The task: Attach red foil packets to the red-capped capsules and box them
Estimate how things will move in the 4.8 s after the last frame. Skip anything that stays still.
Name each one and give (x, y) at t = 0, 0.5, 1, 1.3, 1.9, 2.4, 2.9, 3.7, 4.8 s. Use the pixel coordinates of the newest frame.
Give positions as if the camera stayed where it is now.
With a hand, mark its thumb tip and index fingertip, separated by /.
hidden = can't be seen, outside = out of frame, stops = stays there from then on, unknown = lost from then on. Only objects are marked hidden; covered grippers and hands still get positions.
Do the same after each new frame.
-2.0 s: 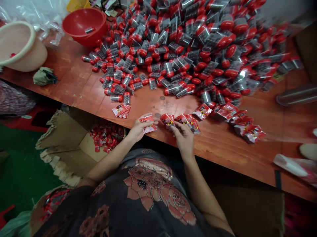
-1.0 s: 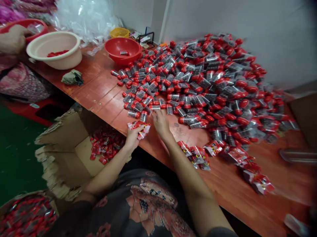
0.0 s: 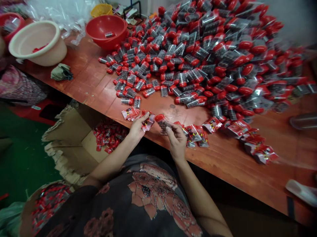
stack of red foil packets: (147, 121) (146, 120) (149, 119) (151, 119) (151, 117) (158, 123) (161, 130) (143, 119) (141, 121)
red-capped clear capsule: (162, 122) (159, 125) (160, 125) (161, 127) (162, 127) (160, 124) (167, 127) (181, 121) (181, 121)
red-capped clear capsule: (137, 102) (137, 102) (137, 102) (137, 102) (137, 102) (137, 102) (137, 102) (137, 102) (159, 121)
left hand: (150, 113)/(148, 113) (153, 114)/(147, 114) (160, 121)/(154, 111) (162, 122)/(156, 114) (161, 123)/(154, 109) (168, 128)/(161, 122) (168, 129)/(164, 123) (149, 118)/(145, 115) (144, 114)/(143, 114)
right hand: (167, 128)/(167, 123) (165, 130)/(163, 125) (167, 131)/(166, 124) (168, 131)/(168, 125) (166, 134)/(167, 127) (169, 132)/(168, 125) (174, 131)/(173, 125) (153, 120)/(151, 113) (159, 123)/(160, 115)

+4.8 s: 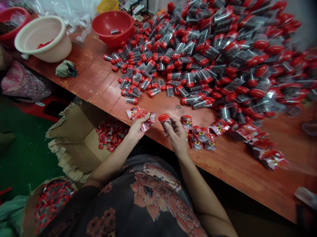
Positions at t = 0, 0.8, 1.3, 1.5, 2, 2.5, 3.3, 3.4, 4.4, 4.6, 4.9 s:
stack of red foil packets: (147, 121) (153, 122) (154, 122) (155, 122) (156, 122) (155, 122) (157, 120) (157, 120) (157, 123) (155, 121) (162, 125)
red-capped clear capsule: (165, 121) (168, 127) (171, 125) (172, 125) (171, 125) (168, 126) (168, 128) (168, 128) (167, 128) (164, 127) (168, 126)
left hand: (150, 114)/(149, 114) (158, 116)/(155, 117) (160, 117)/(157, 117) (160, 116)/(157, 117) (161, 116)/(158, 117) (161, 117)/(158, 118) (167, 125)/(161, 116) (168, 126)/(162, 117) (169, 127)/(162, 115) (168, 126)/(162, 115) (171, 126)/(166, 119)
right hand: (166, 123)/(166, 116) (169, 130)/(169, 123) (172, 128)/(173, 121) (173, 128)/(175, 120) (172, 129)/(174, 121) (171, 130)/(171, 123) (171, 133)/(171, 127) (171, 133)/(172, 126) (168, 132)/(171, 124) (168, 134)/(170, 124) (172, 133)/(174, 122)

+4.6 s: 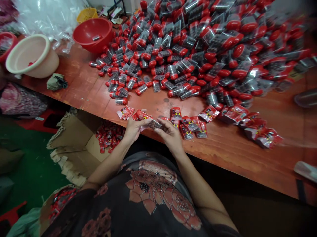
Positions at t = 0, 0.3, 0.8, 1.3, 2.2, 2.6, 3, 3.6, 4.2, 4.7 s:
stack of red foil packets: (141, 118) (148, 121) (155, 126) (150, 121) (127, 117) (130, 119) (137, 120) (137, 120) (141, 123) (142, 123)
red-capped clear capsule: (154, 123) (157, 121) (163, 122) (165, 123) (178, 114) stops
red-capped clear capsule: (141, 89) (141, 89) (141, 89) (141, 89) (140, 93) (145, 109) (149, 118) (147, 121) (149, 120) (146, 118)
left hand: (153, 121)/(148, 112) (156, 121)/(152, 115) (160, 123)/(157, 117) (157, 119)/(153, 115) (129, 110)/(127, 109) (131, 110)/(130, 110) (138, 111)/(136, 112) (142, 112)/(138, 111) (149, 119)/(143, 112) (151, 121)/(146, 116)
right hand: (155, 129)/(156, 119) (158, 127)/(160, 117) (163, 128)/(166, 123) (162, 125)/(165, 117) (143, 95)/(138, 92) (146, 112)/(145, 108) (151, 120)/(149, 114) (152, 123)/(149, 118) (155, 122)/(154, 119) (155, 123)/(155, 119)

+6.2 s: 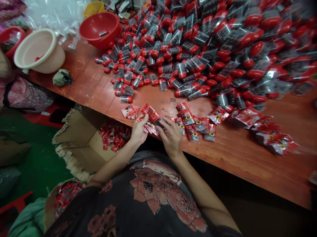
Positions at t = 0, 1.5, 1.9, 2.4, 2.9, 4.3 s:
red-capped clear capsule: (152, 115) (156, 113) (165, 112) (160, 113) (157, 115) (162, 115)
left hand: (151, 115)/(150, 113) (159, 122)/(154, 115) (157, 113)/(155, 111) (160, 115)/(155, 118) (162, 120)/(155, 118) (161, 117)/(159, 118)
right hand: (159, 129)/(158, 121) (163, 124)/(162, 116) (174, 118)/(167, 120) (170, 120)/(164, 122) (168, 123)/(162, 122) (170, 122)/(167, 124)

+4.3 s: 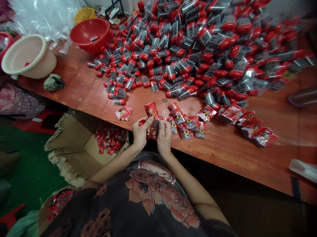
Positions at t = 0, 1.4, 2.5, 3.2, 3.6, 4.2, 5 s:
stack of red foil packets: (144, 124) (140, 117) (144, 124) (145, 124) (148, 122) (157, 127) (155, 117)
red-capped clear capsule: (153, 116) (148, 117) (152, 113) (153, 118) (156, 120) (165, 123) (166, 119)
bunch of foil-packed capsules: (192, 127) (192, 127) (192, 127) (192, 127) (192, 127) (192, 127) (174, 120)
left hand: (152, 117)/(151, 118) (152, 119)/(144, 113) (154, 118)/(152, 119) (156, 122)/(151, 122) (158, 122)/(155, 121) (168, 126)/(165, 123) (162, 121)/(159, 113)
right hand: (161, 122)/(158, 124) (154, 128)/(153, 120) (156, 128)/(160, 118) (155, 127)/(158, 116) (159, 128)/(162, 124) (167, 132)/(170, 130) (164, 128)/(173, 115)

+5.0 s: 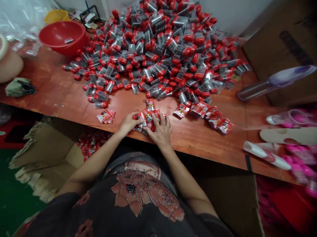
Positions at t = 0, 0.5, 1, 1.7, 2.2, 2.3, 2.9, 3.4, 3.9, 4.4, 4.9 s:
stack of red foil packets: (137, 118) (131, 124) (128, 129) (84, 163) (82, 156) (93, 153) (115, 161) (104, 155) (97, 158) (75, 157) (114, 125)
red-capped clear capsule: (151, 107) (151, 107) (151, 107) (151, 107) (151, 107) (151, 107) (151, 107) (151, 107) (109, 119) hidden hidden
bunch of foil-packed capsules: (155, 119) (141, 118) (134, 120) (86, 154) (85, 149) stops
red-capped capsule in foil packet: hidden hidden hidden (143, 115) (143, 115) (145, 111) (146, 114) (142, 110) (127, 120) hidden hidden
red-capped capsule in foil packet: hidden hidden hidden (149, 123) (144, 124) (148, 118) (149, 115) (146, 112) (132, 121) hidden hidden
left hand: (144, 121)/(141, 113) (140, 113)/(140, 110) (134, 115)/(138, 108) (82, 152)/(85, 149) (84, 147)/(85, 146) (92, 143)/(94, 142) (116, 160)/(119, 150) (107, 151)/(107, 149) (99, 153)/(97, 152) (78, 152)/(73, 151) (116, 122)/(115, 118)
right hand: (147, 127)/(153, 114) (145, 119)/(145, 112) (141, 120)/(142, 112) (88, 149)/(85, 147) (131, 126)/(132, 120) (137, 124)/(142, 110) (141, 115)/(143, 110) (138, 110)/(140, 105) (124, 121)/(123, 120) (78, 152)/(74, 147) (121, 122)/(122, 113)

